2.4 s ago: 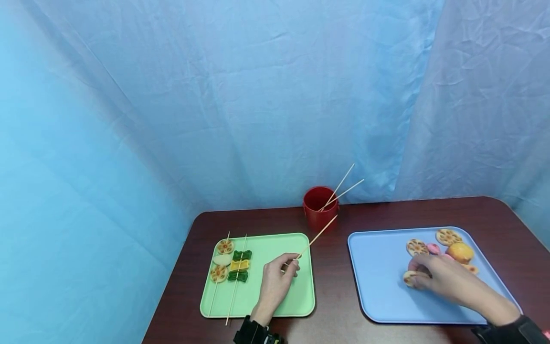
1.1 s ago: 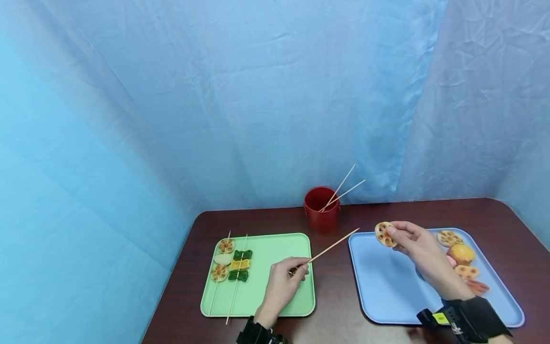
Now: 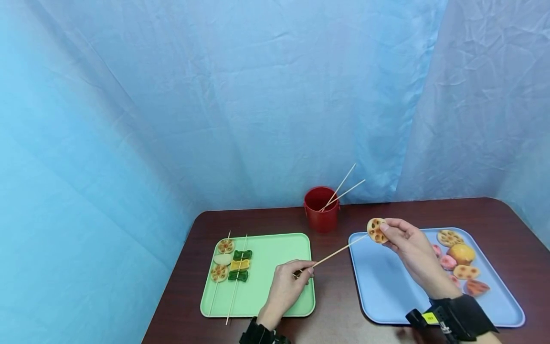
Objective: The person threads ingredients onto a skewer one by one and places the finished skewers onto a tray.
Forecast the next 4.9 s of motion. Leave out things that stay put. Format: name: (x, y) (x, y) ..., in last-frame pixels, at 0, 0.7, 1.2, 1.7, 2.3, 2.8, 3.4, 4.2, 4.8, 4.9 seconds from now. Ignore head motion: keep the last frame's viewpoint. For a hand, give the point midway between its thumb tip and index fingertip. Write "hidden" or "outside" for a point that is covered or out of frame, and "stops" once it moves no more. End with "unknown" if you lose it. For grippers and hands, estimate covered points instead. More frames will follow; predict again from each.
wooden skewer: (331, 256) (331, 256) (332, 257) (333, 257) (338, 256) (342, 254) (341, 255) (325, 251) stops
lotus root slice: (378, 230) (378, 231) (378, 232) (372, 235) (358, 243) (346, 252) (339, 257) (323, 255) stops
left hand: (316, 266) (316, 266) (316, 266) (317, 266) (323, 268) (331, 264) (332, 264) (317, 263) stops
right hand: (382, 224) (382, 224) (381, 225) (376, 227) (363, 235) (351, 243) (347, 247) (419, 246) (425, 262) (425, 264)

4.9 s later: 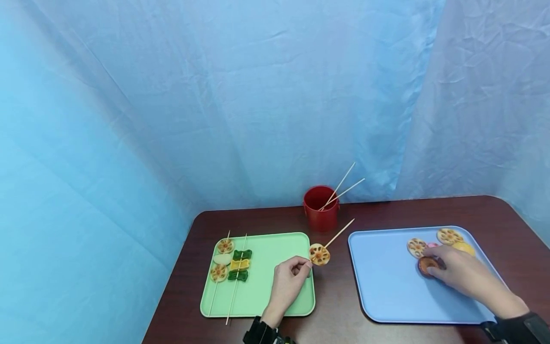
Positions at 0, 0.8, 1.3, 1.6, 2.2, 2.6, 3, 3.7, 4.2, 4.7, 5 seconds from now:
wooden skewer: (321, 250) (322, 251) (323, 252) (326, 253) (334, 259) (337, 263) (338, 264) (338, 263) (344, 261) (342, 262) (335, 261)
lotus root slice: (319, 254) (319, 255) (321, 256) (323, 257) (331, 263) (334, 266) (333, 267) (334, 268) (340, 265) (338, 266) (332, 265)
brown mushroom: (427, 267) (425, 263) (411, 247) (401, 238) (387, 234) (381, 234) (379, 235) (371, 241) (357, 249) (352, 253) (346, 252)
left hand: (313, 263) (313, 264) (315, 265) (317, 265) (324, 271) (325, 273) (326, 274) (327, 275) (333, 273) (331, 274) (325, 273)
right hand: (425, 263) (422, 261) (409, 244) (397, 231) (387, 225) (381, 225) (378, 226) (372, 232) (357, 242) (356, 243) (378, 234)

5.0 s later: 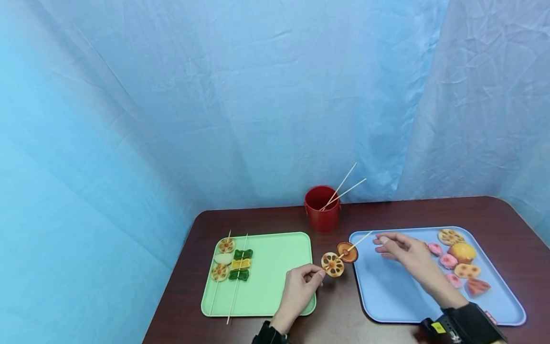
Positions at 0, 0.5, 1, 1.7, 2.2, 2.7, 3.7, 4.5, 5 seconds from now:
brown mushroom: (347, 252) (340, 249) (337, 248) (336, 248) (337, 248) (338, 248) (346, 254) stops
lotus root slice: (420, 249) (420, 249) (420, 249) (419, 247) (419, 248) (414, 245) (390, 236) (382, 228) (376, 231)
right hand: (379, 235) (409, 231) (419, 240) (416, 245) (413, 249) (411, 239) (391, 228) (388, 223) (382, 226)

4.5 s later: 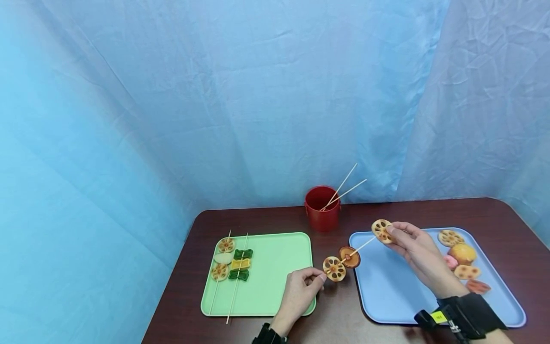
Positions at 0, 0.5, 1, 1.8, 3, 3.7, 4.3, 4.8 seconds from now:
wooden skewer: (339, 264) (339, 263) (340, 262) (338, 262) (330, 257) (284, 256) (265, 261) (256, 271)
lotus root slice: (334, 269) (334, 267) (335, 267) (332, 266) (323, 263) (280, 266) (263, 270) (256, 273)
brown mushroom: (350, 257) (350, 255) (351, 254) (348, 255) (337, 252) (289, 250) (267, 253) (259, 258)
lotus root slice: (383, 231) (377, 234) (369, 240) (363, 243) (352, 239) (296, 234) (271, 238) (263, 243)
left hand: (328, 276) (328, 275) (328, 274) (327, 273) (314, 270) (275, 276) (262, 282) (256, 285)
right hand: (389, 225) (383, 228) (376, 232) (371, 236) (366, 235) (373, 234) (371, 236) (369, 237)

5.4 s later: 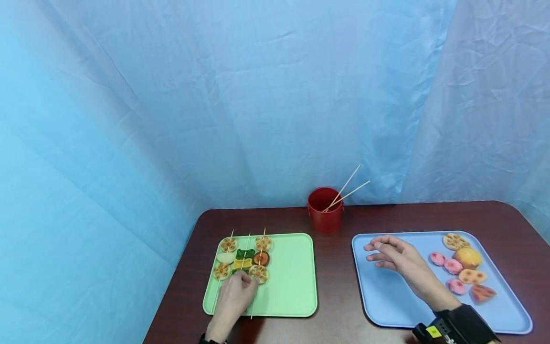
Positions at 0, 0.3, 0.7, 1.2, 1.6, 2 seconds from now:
left hand: (258, 279) (276, 259) (307, 249) (312, 248) (310, 251) (308, 253)
right hand: (373, 241) (376, 240) (382, 239) (383, 226) (373, 205) (359, 190)

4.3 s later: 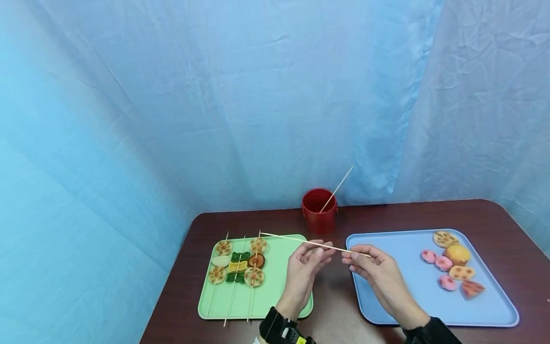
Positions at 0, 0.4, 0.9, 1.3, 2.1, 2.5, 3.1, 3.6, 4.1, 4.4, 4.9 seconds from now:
wooden skewer: (315, 244) (304, 242) (289, 239) (285, 235) (292, 238) (295, 241) (298, 245) (306, 249) (314, 253) (319, 258) (329, 265)
small pink shrimp: (447, 283) (447, 283) (447, 283) (447, 283) (446, 281) (444, 281) (413, 261) (395, 252) (381, 249) (380, 245) (377, 242)
left hand: (325, 245) (323, 245) (302, 242) (298, 241) (297, 247) (300, 250) (302, 253) (306, 256) (312, 262) (316, 266) (322, 275)
right hand: (352, 249) (343, 253) (372, 248) (406, 255) (437, 281) (436, 278) (406, 263) (390, 253) (377, 246) (378, 239) (377, 234)

